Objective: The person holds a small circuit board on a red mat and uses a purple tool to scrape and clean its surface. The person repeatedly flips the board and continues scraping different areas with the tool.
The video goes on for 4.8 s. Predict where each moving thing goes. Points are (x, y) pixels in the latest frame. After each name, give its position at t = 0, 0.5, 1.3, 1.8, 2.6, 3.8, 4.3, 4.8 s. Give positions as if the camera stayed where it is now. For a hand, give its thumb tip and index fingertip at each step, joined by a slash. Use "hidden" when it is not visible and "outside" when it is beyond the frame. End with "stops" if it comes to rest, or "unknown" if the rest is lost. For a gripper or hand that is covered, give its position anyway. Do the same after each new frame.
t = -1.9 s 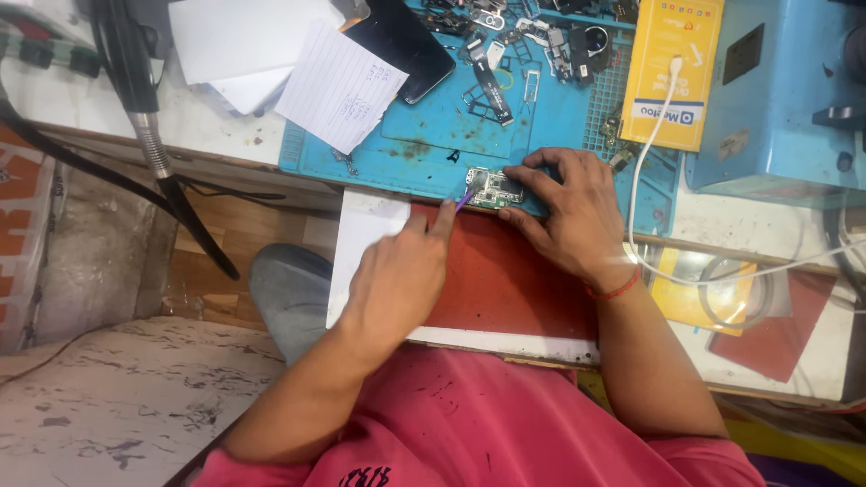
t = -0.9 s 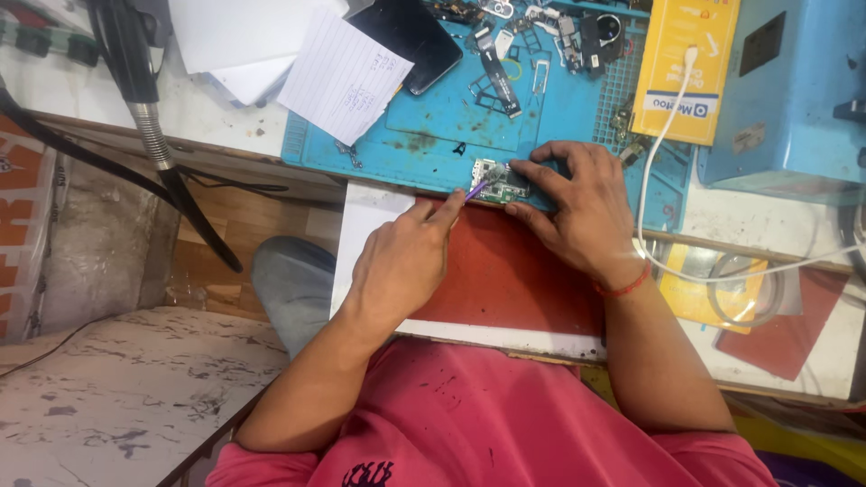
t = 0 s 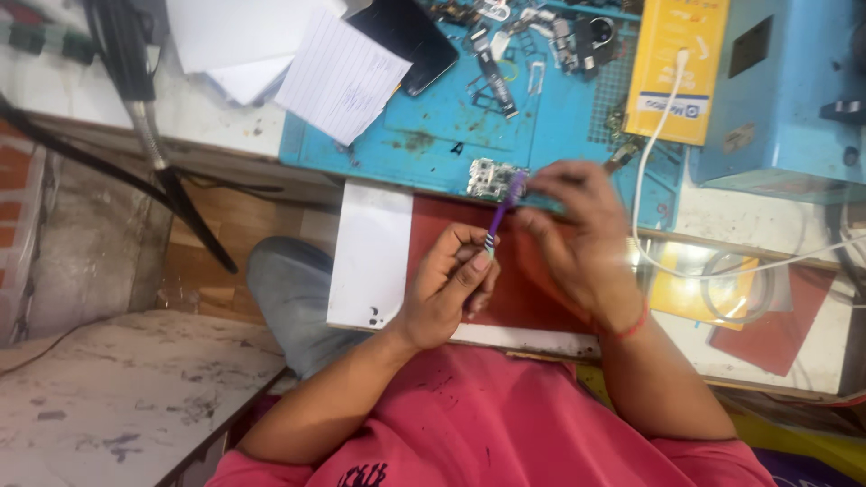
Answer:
purple toothbrush: (499, 216) (610, 194) (532, 208) (541, 194) (537, 201) (523, 201) (523, 201) (510, 205)
left hand: (482, 257)/(491, 246) (509, 255)/(502, 237) (506, 210)/(491, 159) (509, 210)/(489, 163) (514, 211)/(483, 168) (508, 209)/(480, 168) stops
right hand: (525, 220)/(524, 191) (590, 223)/(580, 206) (544, 251)/(524, 208) (540, 245)/(539, 199) (562, 251)/(542, 205) (557, 251)/(537, 202) (555, 242)/(539, 200) (553, 244)/(532, 199)

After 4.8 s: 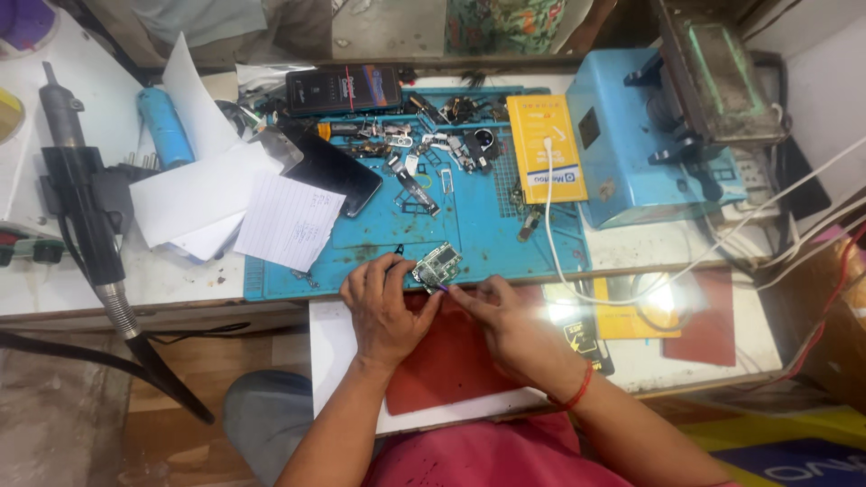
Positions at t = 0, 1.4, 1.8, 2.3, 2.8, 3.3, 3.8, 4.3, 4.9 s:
purple toothbrush: (442, 287) (450, 281) (458, 264) (449, 271) (444, 261) (446, 256) (446, 283) (448, 280) (458, 276)
right hand: (487, 309)/(458, 278) (479, 295)/(456, 270) (491, 287)/(465, 264) (488, 284)/(458, 262) (482, 285)/(452, 264) (482, 290)/(454, 270) (477, 298)/(447, 276) stops

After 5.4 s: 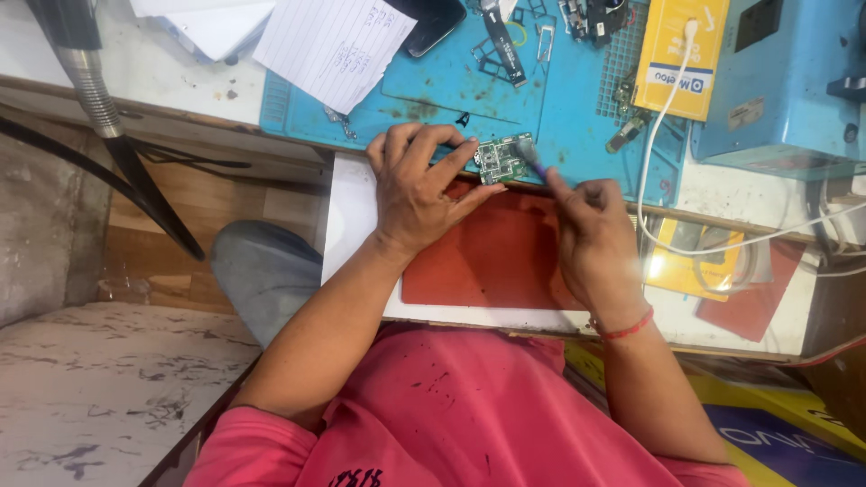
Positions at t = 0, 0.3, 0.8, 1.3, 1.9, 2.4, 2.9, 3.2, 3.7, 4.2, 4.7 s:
purple toothbrush: (539, 168) (530, 190) (514, 189) (534, 173) (508, 180) (508, 181) (512, 197) (511, 199) (525, 189) (539, 162) (538, 167)
right hand: (560, 222)/(538, 183) (555, 231)/(542, 192) (547, 225)/(533, 186) (550, 211)/(540, 172) (544, 208)/(523, 174) (541, 218)/(517, 176) (550, 223)/(533, 183) (551, 239)/(525, 199) (549, 235)/(536, 193) (554, 217)/(536, 174) (556, 217)/(539, 173)

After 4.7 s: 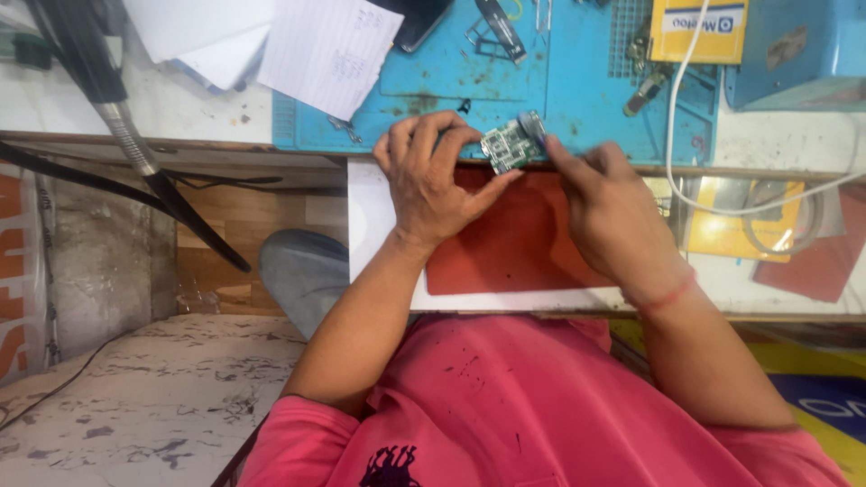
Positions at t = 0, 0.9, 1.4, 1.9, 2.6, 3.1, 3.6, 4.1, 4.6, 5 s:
purple toothbrush: (543, 139) (546, 140) (542, 127) (505, 166) (526, 143) (495, 138) (530, 149) (531, 128) (525, 160) (524, 176)
left hand: (517, 174)/(475, 141) (512, 174)/(472, 142) (515, 175)/(473, 142) (511, 172)/(476, 131) (508, 174)/(472, 130) (514, 177)/(469, 124) (515, 175)/(471, 127) (515, 174)/(478, 132) (516, 176)/(476, 139) (517, 176)/(477, 139)
right hand: (569, 189)/(544, 145) (569, 184)/(546, 143) (569, 173)/(551, 136) (552, 192)/(527, 152) (549, 187)/(527, 151) (537, 183)/(506, 148) (555, 186)/(529, 154) (561, 181)/(531, 146) (560, 202)/(529, 167) (570, 204)/(542, 165)

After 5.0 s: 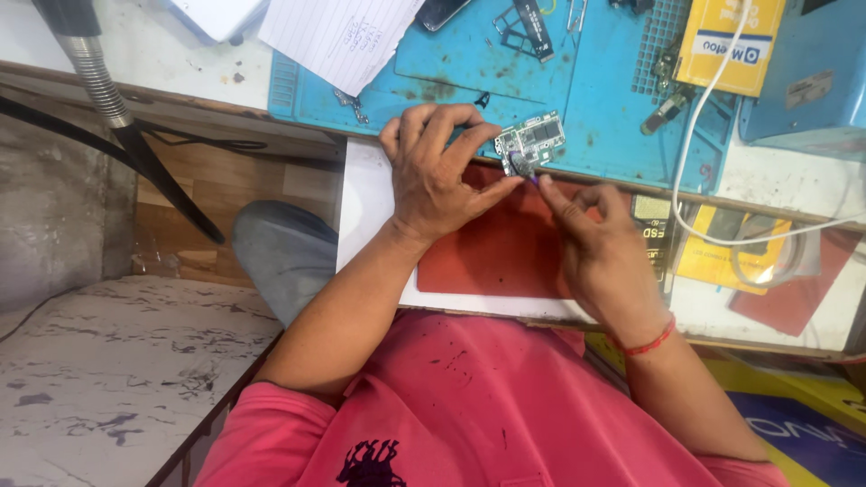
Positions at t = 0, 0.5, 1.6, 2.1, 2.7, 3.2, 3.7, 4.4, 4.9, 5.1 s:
small green circuit board: (530, 142) (532, 143) (521, 144) (523, 144) (526, 148) (513, 140) stops
purple toothbrush: (533, 177) (531, 174) (532, 137) (530, 150) (519, 181) (547, 135) (539, 124) (545, 126) stops
right hand: (575, 211)/(554, 169) (564, 207)/(545, 166) (553, 190)/(532, 150) (558, 187)/(535, 153) (554, 215)/(531, 175) (558, 200)/(538, 156) (562, 186)/(537, 141) (565, 186)/(538, 145) (567, 177)/(542, 137) (576, 178)/(545, 137)

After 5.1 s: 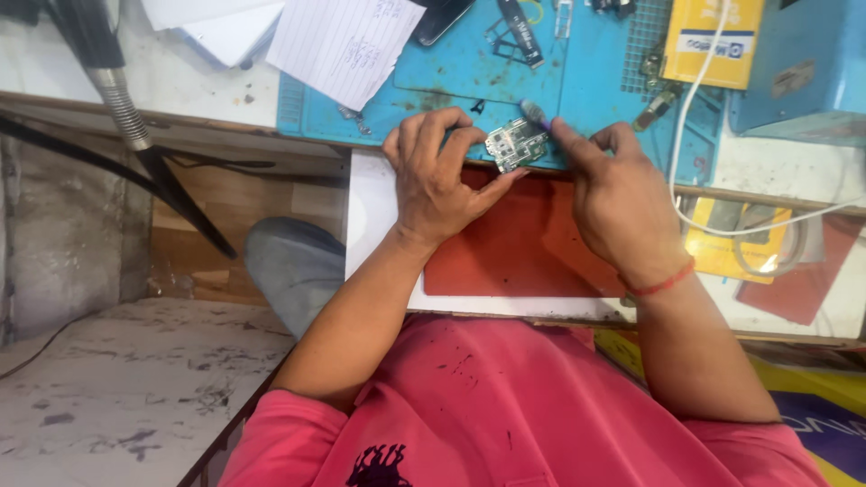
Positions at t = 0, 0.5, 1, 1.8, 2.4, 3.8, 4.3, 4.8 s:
purple toothbrush: (545, 123) (558, 127) (511, 139) (536, 163) (559, 127) (519, 160) (524, 161) (545, 143)
left hand: (524, 176)/(480, 140) (523, 176)/(483, 135) (518, 174)/(478, 127) (523, 171)/(494, 127) (524, 168)/(491, 123) (511, 173)/(479, 131) stops
right hand: (577, 176)/(545, 137) (574, 183)/(548, 144) (547, 190)/(521, 149) (564, 197)/(546, 153) (572, 189)/(551, 146) (555, 191)/(538, 150) (556, 198)/(541, 156) (571, 197)/(552, 154)

